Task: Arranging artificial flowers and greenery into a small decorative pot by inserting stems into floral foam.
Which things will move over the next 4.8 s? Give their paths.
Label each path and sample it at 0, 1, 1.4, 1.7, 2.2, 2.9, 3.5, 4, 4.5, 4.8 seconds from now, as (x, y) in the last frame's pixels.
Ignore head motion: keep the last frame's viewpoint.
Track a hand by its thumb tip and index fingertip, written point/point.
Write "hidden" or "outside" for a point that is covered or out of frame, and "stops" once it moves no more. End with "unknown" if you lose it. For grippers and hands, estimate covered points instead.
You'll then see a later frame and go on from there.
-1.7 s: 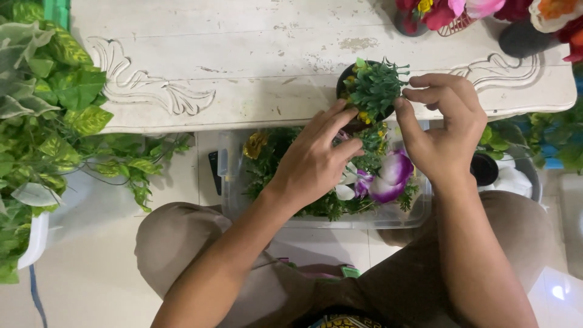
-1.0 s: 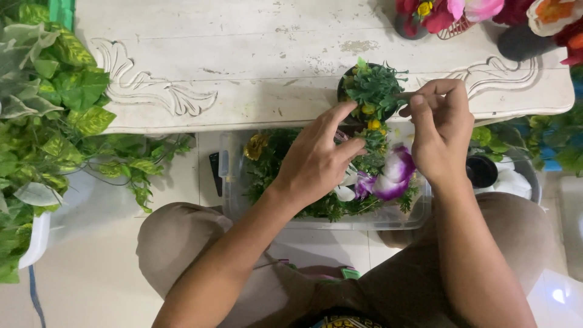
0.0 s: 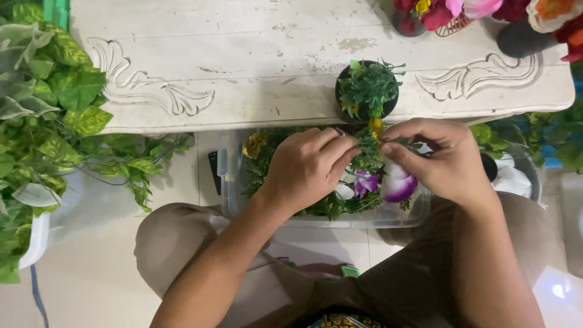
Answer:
branched artificial stem with green leaves and yellow buds: (366, 149) (369, 150) (368, 150) (367, 150) (364, 153) (362, 164) (359, 175) (358, 182) (358, 184) (355, 172)
small dark green leaf sprig: (410, 146) (415, 146) (408, 153) (409, 151) (403, 154) (396, 160) (391, 163) stops
left hand: (351, 146)/(350, 142) (353, 152)/(359, 149) (347, 144)/(351, 147) (348, 145)/(350, 146) (346, 146)/(348, 146) (350, 151)/(348, 160) (347, 156)/(347, 166) (345, 160)/(345, 170) (346, 160)/(345, 171) (347, 154)/(348, 157)
right hand: (388, 151)/(388, 137) (401, 150)/(398, 138) (392, 161)/(390, 147) (394, 159)/(392, 146) (382, 160)/(381, 145) (376, 160)/(373, 152) (371, 164)/(368, 155) (368, 167)/(364, 160) (369, 169)/(365, 162) (371, 167)/(369, 158)

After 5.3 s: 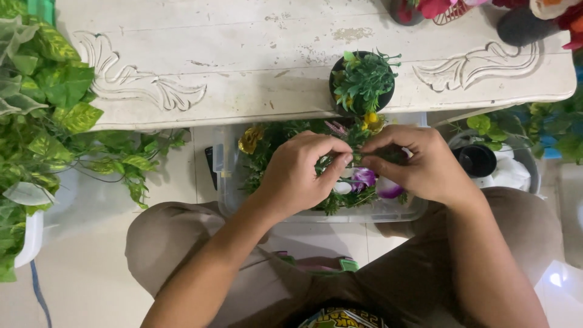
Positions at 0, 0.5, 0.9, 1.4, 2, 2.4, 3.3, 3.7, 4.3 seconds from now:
branched artificial stem with green leaves and yellow buds: (352, 160) (352, 168) (348, 174) (347, 175) (353, 172) (356, 177) (366, 160) (368, 167) (361, 170)
small sprig with a yellow bud: hidden hidden hidden hidden hidden hidden (372, 124) (370, 123) (422, 108)
right hand: (368, 161)/(365, 152) (359, 154)/(359, 147) (354, 158)/(354, 151) (355, 163)/(353, 155) (363, 160)/(360, 151) (358, 163)/(355, 152) (398, 135)/(395, 117) (373, 125)/(370, 107) (444, 102)/(439, 90)

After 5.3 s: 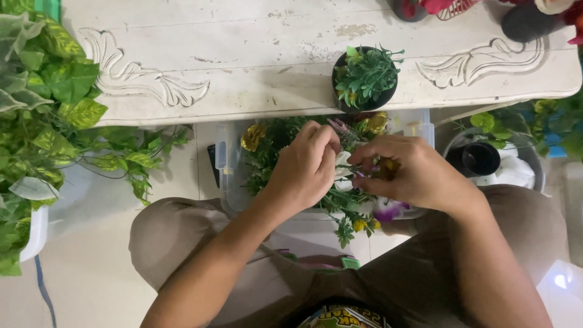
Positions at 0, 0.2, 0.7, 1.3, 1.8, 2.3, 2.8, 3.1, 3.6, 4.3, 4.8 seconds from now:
branched artificial stem with green leaves and yellow buds: (348, 199) (348, 203) (348, 198) (351, 183) (354, 179) (355, 179) (353, 180) (354, 175) (353, 176) (348, 177) (348, 178)
small sprig with a yellow bud: (381, 168) (381, 165) (385, 162) (408, 147) (413, 142) (406, 137) (390, 151) (398, 145) (395, 150) (383, 154) (382, 151)
left hand: (328, 151)/(333, 151) (333, 150)/(334, 152) (346, 163)/(343, 174) (345, 162)/(343, 163) (348, 158)/(343, 160) (361, 171)/(366, 154) (354, 154)/(359, 149) (343, 155)/(345, 149) (342, 154)/(342, 151) (340, 150)/(342, 153) (344, 155)/(347, 139)
right hand: (363, 186)/(355, 160) (369, 179)/(357, 161) (366, 161)/(362, 156) (386, 138)/(393, 154) (379, 152)/(407, 152) (372, 129)/(395, 143) (366, 159)/(368, 143) (381, 155)/(376, 140) (375, 158)/(373, 146) (365, 161)/(361, 152) (364, 156)/(364, 148)

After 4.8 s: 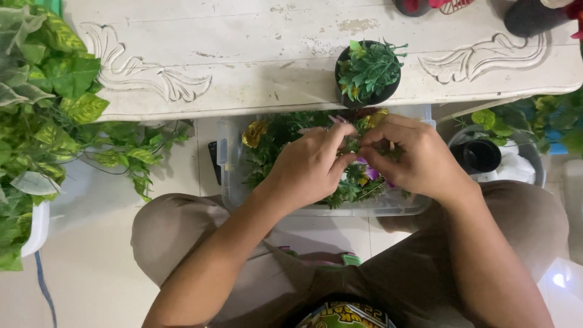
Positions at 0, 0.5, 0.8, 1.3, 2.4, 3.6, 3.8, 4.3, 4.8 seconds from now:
branched artificial stem with green leaves and yellow buds: (350, 175) (349, 169) (347, 167) (349, 168) (366, 168) (357, 176) (360, 175) (365, 165) (365, 162)
small dark green leaf sprig: hidden hidden hidden hidden (385, 88) (392, 87) (414, 112) (409, 134) (412, 140)
left hand: (346, 153)/(349, 136) (337, 146)/(345, 148) (333, 144)/(341, 149) (336, 144)/(341, 152) (354, 151)/(367, 157) (342, 135)/(344, 132) (340, 133)/(343, 129) (342, 135)/(344, 129) (344, 135)/(346, 133)
right hand: (366, 153)/(366, 145) (364, 152)/(362, 145) (365, 153)/(360, 145) (364, 154)/(362, 146) (384, 135)/(379, 130) (420, 79)/(417, 69) (437, 96)/(441, 86) (404, 139)/(410, 131) (391, 146)/(393, 131)

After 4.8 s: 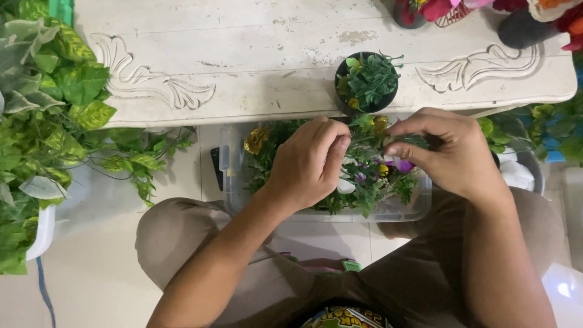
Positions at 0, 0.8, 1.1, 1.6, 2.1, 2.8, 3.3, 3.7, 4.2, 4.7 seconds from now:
branched artificial stem with green leaves and yellow buds: (363, 166) (360, 164) (357, 164) (355, 165) (352, 166) (353, 177) (352, 183) (353, 187) (351, 163) (359, 167)
small dark green leaf sprig: (410, 143) (407, 147) (406, 147) (406, 148) (392, 151) (383, 153) (380, 154) (378, 157) hidden hidden
left hand: (343, 140)/(345, 138) (349, 142)/(346, 142) (349, 141)/(345, 144) (351, 141)/(345, 144) (349, 141)/(345, 145) (343, 142)/(349, 143) (341, 144)/(345, 149) (338, 147)/(342, 156) (333, 140)/(336, 137) (353, 155)/(351, 143)
right hand: (389, 150)/(392, 135) (390, 153)/(385, 137) (389, 153)/(384, 138) (390, 155)/(383, 140) (380, 156)/(373, 142) (367, 154)/(364, 146) (363, 156)/(360, 148) (363, 158)/(360, 151) (384, 161)/(374, 127) (391, 138)/(387, 123)

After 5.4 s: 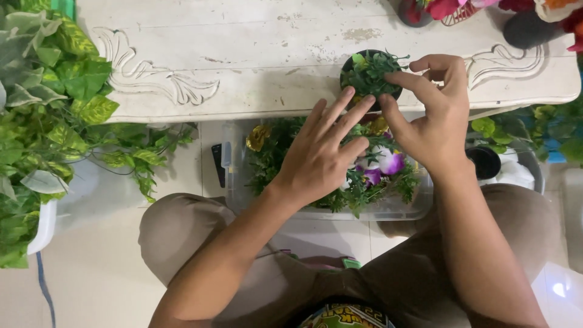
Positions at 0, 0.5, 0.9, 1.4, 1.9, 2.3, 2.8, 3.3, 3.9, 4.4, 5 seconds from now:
branched artificial stem with green leaves and yellow buds: (364, 160) (362, 161) (366, 162) (365, 170) (369, 168) (369, 169) (367, 170) (364, 169) (361, 175) stops
small dark green leaf sprig: (388, 87) (388, 89) (410, 122) (406, 139) (412, 151) (410, 152) (407, 153) (402, 152) (394, 155) (388, 152) (387, 154)
left hand: (354, 143)/(355, 147) (347, 146)/(351, 145) (358, 141)/(353, 141) (344, 142)/(349, 140) (341, 139)/(351, 135) (336, 138)/(351, 136) (336, 136)/(351, 138) (337, 136)/(350, 136) (331, 139)/(354, 145) (340, 139)/(360, 143) (350, 139)/(355, 147)
right hand: (386, 100)/(390, 77) (400, 95)/(397, 91) (449, 119)/(453, 116) (402, 137)/(408, 133) (395, 156)/(393, 140) (394, 160)/(393, 134) (388, 159)/(387, 138) (382, 158)/(380, 142) (375, 155)/(372, 147) (373, 155)/(369, 143) (372, 154)/(368, 144)

